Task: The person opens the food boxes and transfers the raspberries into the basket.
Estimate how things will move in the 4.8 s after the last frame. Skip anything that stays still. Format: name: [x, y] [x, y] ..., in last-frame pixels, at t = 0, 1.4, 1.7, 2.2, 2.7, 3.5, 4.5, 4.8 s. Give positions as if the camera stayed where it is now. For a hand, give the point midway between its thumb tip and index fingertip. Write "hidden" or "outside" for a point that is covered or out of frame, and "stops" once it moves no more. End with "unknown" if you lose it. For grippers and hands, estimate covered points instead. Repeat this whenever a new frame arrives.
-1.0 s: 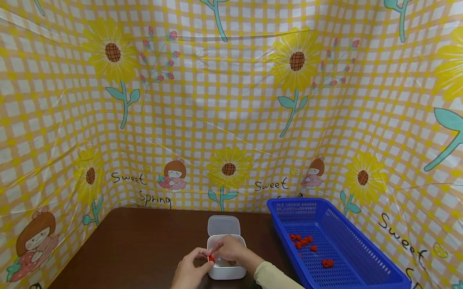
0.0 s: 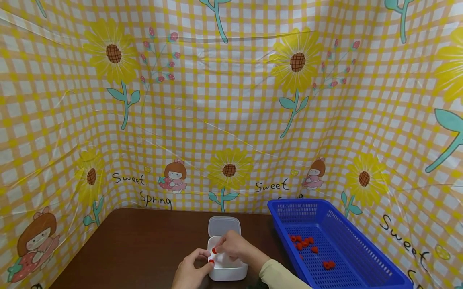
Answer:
red raspberry: [214, 250] [257, 214] [270, 210] [286, 215] [294, 223] hidden hidden hidden
right hand: [229, 250] [269, 211] [283, 210] [301, 215] [308, 223] [302, 219] [262, 216] [249, 227]

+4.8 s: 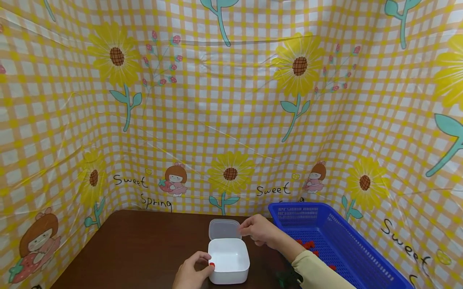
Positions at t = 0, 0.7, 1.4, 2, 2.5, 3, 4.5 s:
red raspberry: [212, 265] [212, 265] [212, 265] [212, 265] [213, 264] [214, 264] [270, 218]
right hand: [250, 229] [231, 246] [227, 259] [225, 265] [226, 266] [227, 265] [280, 216]

